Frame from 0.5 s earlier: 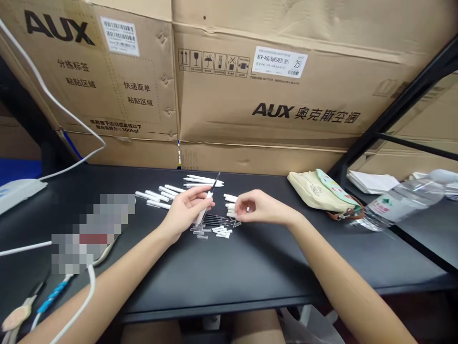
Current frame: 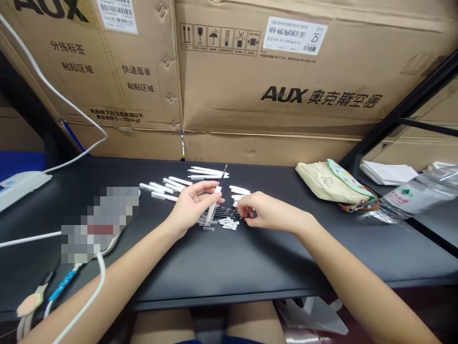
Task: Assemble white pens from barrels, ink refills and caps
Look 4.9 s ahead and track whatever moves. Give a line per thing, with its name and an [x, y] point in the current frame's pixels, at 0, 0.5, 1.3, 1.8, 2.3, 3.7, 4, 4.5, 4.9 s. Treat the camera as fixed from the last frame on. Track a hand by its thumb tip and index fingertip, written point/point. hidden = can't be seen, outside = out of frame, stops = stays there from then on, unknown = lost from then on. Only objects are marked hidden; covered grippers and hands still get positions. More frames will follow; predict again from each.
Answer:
white pen barrel: [213, 205] [217, 213] [222, 223] [220, 218] [219, 217] [218, 221] [218, 222] [214, 217] [223, 207]
thin black ink refill: [223, 175] [228, 182] [238, 194] [234, 188] [232, 185] [236, 194] [236, 196] hidden hidden
white tapered pen cap: hidden hidden hidden [241, 188] [239, 183] [249, 180] [249, 180] [239, 188] [237, 199]
small metal spring: hidden [240, 211] [241, 186] [237, 180] [235, 178] [239, 189] hidden hidden hidden
left hand: [225, 193]/[219, 186] [230, 200]/[227, 187] [237, 208]/[237, 199] [234, 205]/[232, 196] [232, 202]/[229, 194] [235, 208]/[232, 201] [235, 210]/[233, 204] [233, 203]/[228, 197] [235, 209]/[234, 205]
right hand: [255, 219]/[248, 221] [250, 217]/[244, 216] [245, 180]/[248, 178] [247, 178]/[246, 172] [242, 185]/[243, 188] [249, 169]/[250, 174] [250, 168]/[252, 176] [238, 184]/[240, 186] [236, 191]/[246, 201]

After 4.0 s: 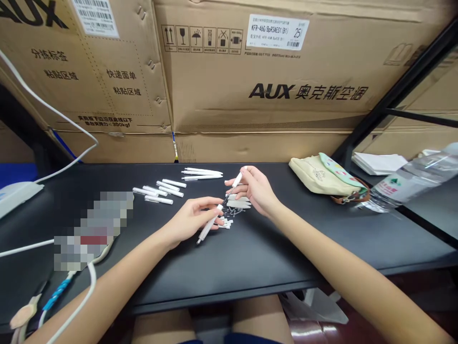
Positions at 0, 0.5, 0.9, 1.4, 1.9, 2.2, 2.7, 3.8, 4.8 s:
white pen barrel: [210, 223] [205, 218] [214, 208] [215, 209] [215, 208] [215, 205] [206, 184] [201, 187] [200, 176]
white tapered pen cap: [238, 180] [227, 188] [226, 198] [230, 200] [233, 196] [232, 193] [236, 179] [227, 198] [230, 181]
left hand: [226, 210]/[225, 204] [223, 203]/[219, 197] [225, 208]/[225, 205] [226, 210]/[228, 208] [226, 210]/[228, 207] [224, 209]/[226, 204] [204, 187]/[200, 184] [186, 180]/[181, 176] [184, 175]/[180, 178]
right hand: [239, 167]/[242, 175] [228, 184]/[230, 186] [226, 191]/[237, 200] [230, 194]/[238, 207] [229, 199]/[234, 205] [227, 197]/[228, 199] [232, 181]/[234, 183] [219, 204]/[220, 201] [227, 184]/[228, 184]

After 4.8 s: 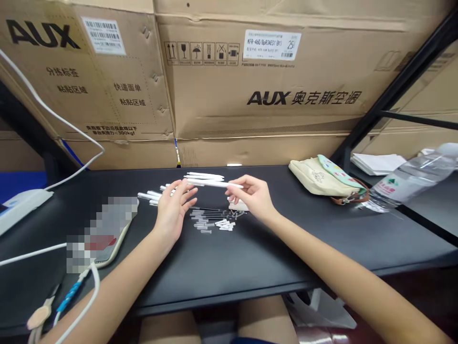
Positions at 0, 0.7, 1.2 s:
white pen barrel: [206, 183] [183, 184] [182, 185]
white tapered pen cap: [233, 186] [203, 183] [203, 184]
left hand: [189, 181]/[185, 184] [165, 179]/[171, 187] [165, 178]/[171, 187]
right hand: [229, 188]/[231, 188] [208, 179]/[208, 179] [236, 166]/[231, 166]

